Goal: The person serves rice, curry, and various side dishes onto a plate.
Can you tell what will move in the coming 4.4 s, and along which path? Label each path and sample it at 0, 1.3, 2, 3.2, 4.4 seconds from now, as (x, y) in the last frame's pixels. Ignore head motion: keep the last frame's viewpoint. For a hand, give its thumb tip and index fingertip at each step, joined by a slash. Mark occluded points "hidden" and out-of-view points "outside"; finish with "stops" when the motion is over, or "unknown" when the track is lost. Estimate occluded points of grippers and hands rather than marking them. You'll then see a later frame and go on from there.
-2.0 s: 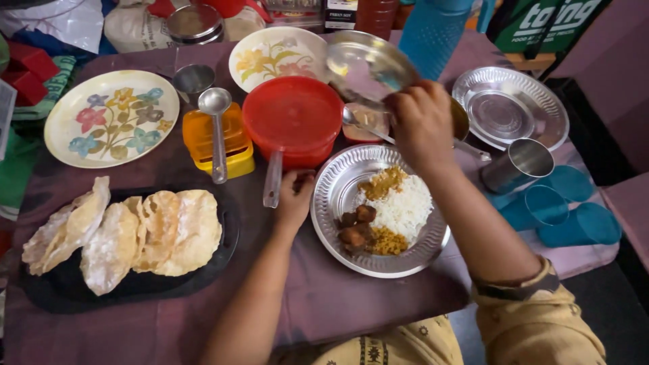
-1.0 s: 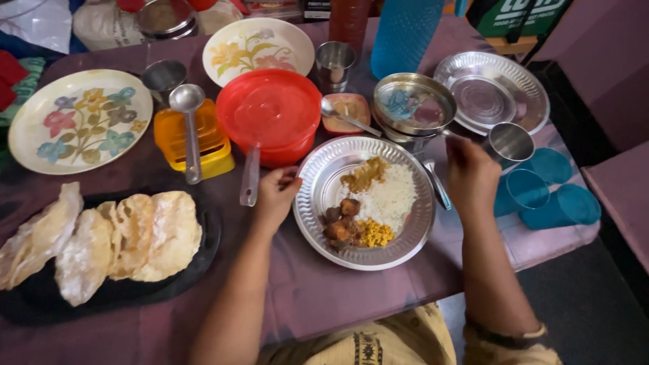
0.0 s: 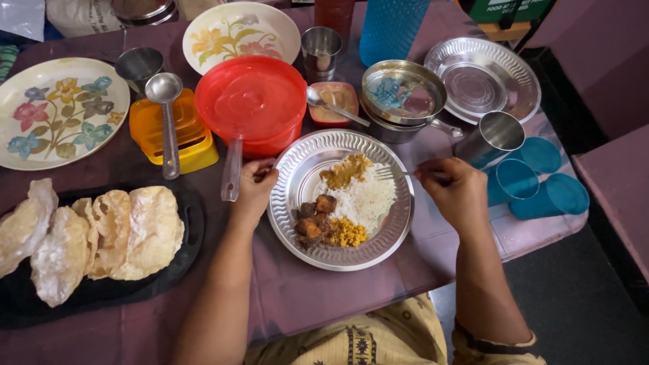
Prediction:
steel plate with rice, curry and sides: (340, 199) (340, 199) (340, 199) (340, 199) (355, 203)
second steel plate: (482, 82) (482, 82) (482, 82) (482, 82) (467, 79)
left hand: (277, 172)/(275, 163) (277, 170)/(278, 163) (277, 174)/(279, 167) (277, 171)/(279, 169) (292, 169)/(301, 174)
right hand: (423, 177)/(422, 164) (431, 166)/(424, 169) (426, 155)/(429, 157) (387, 140)/(387, 131) (511, 106)/(511, 110)

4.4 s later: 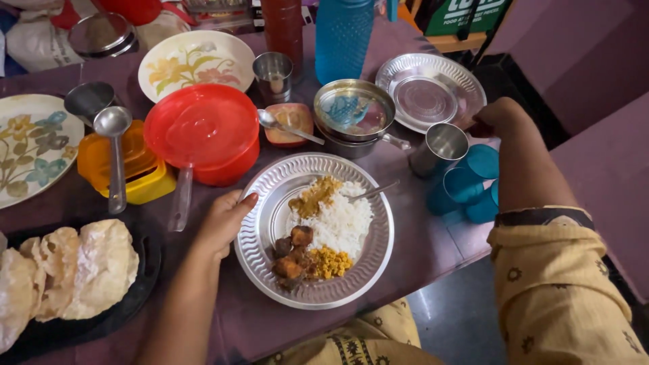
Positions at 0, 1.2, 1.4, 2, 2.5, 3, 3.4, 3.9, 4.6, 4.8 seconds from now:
steel plate with rice, curry and sides: (314, 229) (370, 192) (355, 187) (355, 181) (407, 133) (481, 55) (452, 81) (442, 95) stops
steel fork: (372, 192) (437, 103) (412, 104) (400, 116) (441, 67) (513, 32) (490, 59) (482, 80) stops
second steel plate: (430, 94) (357, 227) (337, 263) (340, 243) stops
round red plastic lid: (201, 125) (201, 125) (201, 125) (201, 125) (201, 125) (201, 125) (201, 125) (201, 125) (201, 125) (228, 122)
left hand: (255, 196)/(265, 200) (261, 160)/(273, 161) (257, 162)/(270, 160) (271, 165)/(283, 163) (310, 120)/(318, 118) (339, 135)/(324, 119) (341, 164)/(328, 138) (334, 168)/(321, 141) (304, 175)/(285, 151) (238, 190)/(221, 166)
right hand: (474, 118)/(475, 122) (449, 165)/(447, 153) (412, 196)/(407, 185) (414, 215)/(409, 208) (476, 115)/(469, 112) (524, 75)/(522, 80) (492, 99)/(489, 100) (479, 124)/(479, 125) (291, 135)/(283, 112) (265, 155)/(251, 142)

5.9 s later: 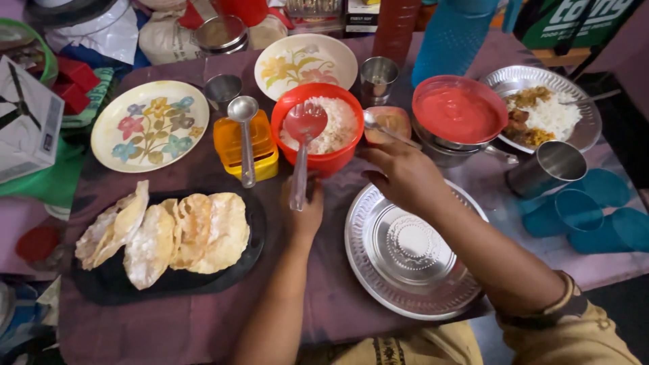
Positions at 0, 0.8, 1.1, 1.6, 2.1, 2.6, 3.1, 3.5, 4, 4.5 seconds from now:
steel rice serving spoon: (302, 154) (302, 154) (308, 136) (378, 110) (371, 115) (376, 130) (382, 132) (388, 135) (426, 160) (438, 204)
left hand: (319, 181)/(313, 174) (305, 183)/(298, 172) (296, 173)/(280, 159) (304, 148)/(294, 146) (306, 154)/(296, 143) (304, 156)/(296, 150) (303, 157)/(297, 157) (301, 159)/(291, 149) (285, 164)/(292, 156) (283, 162)/(285, 152)
right hand: (367, 178)/(362, 155) (329, 200)/(317, 163) (313, 168)/(306, 143) (392, 112)/(389, 106) (389, 94)/(377, 100) (391, 116)/(380, 120) (409, 121)/(397, 125) (418, 123)/(408, 128) (467, 146)/(454, 152) (466, 182)/(451, 193)

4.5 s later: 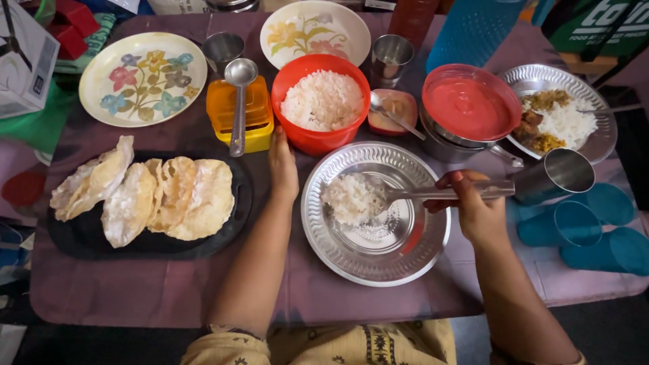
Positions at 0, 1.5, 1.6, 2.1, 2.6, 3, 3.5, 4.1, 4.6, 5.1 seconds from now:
steel rice serving spoon: (431, 193) (358, 99) (371, 97) (379, 101) (377, 107) (388, 101) (389, 100) (393, 98) (439, 147) (435, 192)
left hand: (278, 132)/(283, 123) (297, 131)/(284, 116) (298, 130)/(283, 114) (295, 129)/(283, 112) (297, 126)/(283, 108) (297, 127)/(288, 115) (299, 126)/(283, 109) (298, 127)/(285, 111) (288, 127)/(286, 113) (289, 130)/(290, 120)
right hand: (463, 173)/(447, 184) (367, 103)/(366, 99) (387, 98)/(380, 97) (401, 93)/(388, 95) (394, 95)/(382, 100) (414, 90)/(401, 96) (420, 88)/(407, 94) (429, 90)/(419, 93) (479, 136)/(466, 137) (461, 179)/(451, 175)

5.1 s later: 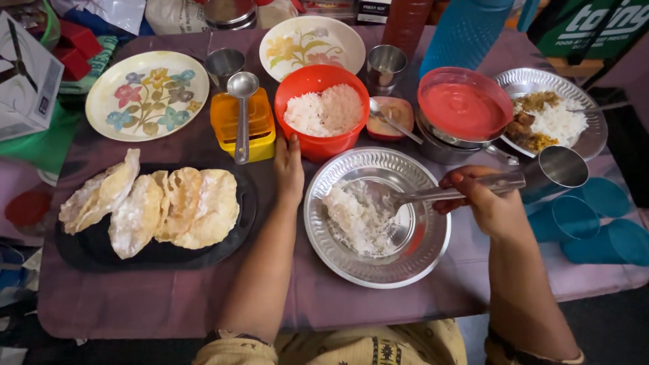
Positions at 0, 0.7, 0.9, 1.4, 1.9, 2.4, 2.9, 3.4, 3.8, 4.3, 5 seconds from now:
round red plastic lid: (464, 104) (464, 104) (464, 104) (464, 104) (462, 102) (464, 101) (328, 97) (319, 95) stops
steel rice serving spoon: (441, 193) (435, 197) (440, 164) (368, 111) (376, 115) stops
left hand: (293, 138)/(293, 129) (298, 142)/(289, 125) (303, 143)/(286, 126) (308, 140)/(297, 143) (319, 150)/(309, 141) (319, 150)/(310, 139) (303, 150)/(298, 142) (311, 151)/(304, 144) (320, 155)/(317, 144) (323, 153)/(322, 144) (325, 152)/(324, 146)
right hand: (466, 179)/(455, 176) (468, 191)/(455, 193) (485, 162)/(469, 164) (400, 107)/(389, 105) (455, 131)/(457, 118) (464, 119)/(461, 111) (354, 133)/(345, 124) (397, 156)/(400, 148) (415, 162)/(416, 157) (383, 139)/(390, 114) (375, 142)/(370, 108)

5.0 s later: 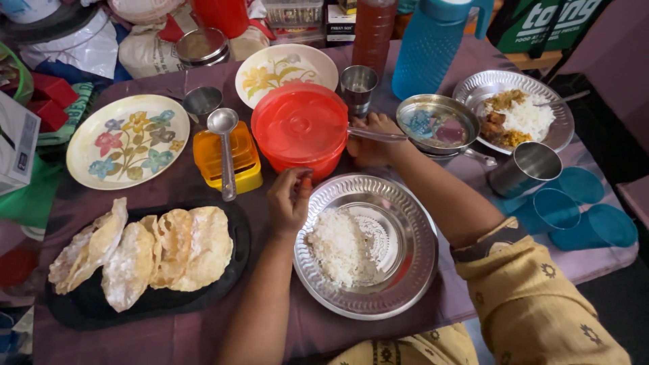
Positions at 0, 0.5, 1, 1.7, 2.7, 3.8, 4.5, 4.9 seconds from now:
small square red container of yellow food: (367, 141) (373, 160) (375, 187) (330, 201) (329, 194) (334, 189) (340, 191) (341, 191)
small clear plastic lid: hidden hidden (370, 179) (329, 194) (330, 188) (409, 161) (454, 196) (454, 196)
small steel spoon: hidden hidden (369, 169) (325, 193) (329, 195) (442, 143) (496, 170) (374, 187)
left hand: (309, 176)/(307, 170) (319, 178)/(316, 171) (325, 193)/(314, 196) (307, 177)/(339, 169) (294, 173)/(334, 169) (300, 176)/(332, 166) (302, 176)/(335, 166) (305, 177)/(337, 168)
right hand: (356, 159)/(347, 127) (364, 176)/(363, 152) (371, 209)/(369, 160) (341, 229)/(329, 162) (346, 207)/(347, 180) (435, 153)/(449, 161) (482, 176)/(500, 170) (383, 188)/(380, 176)

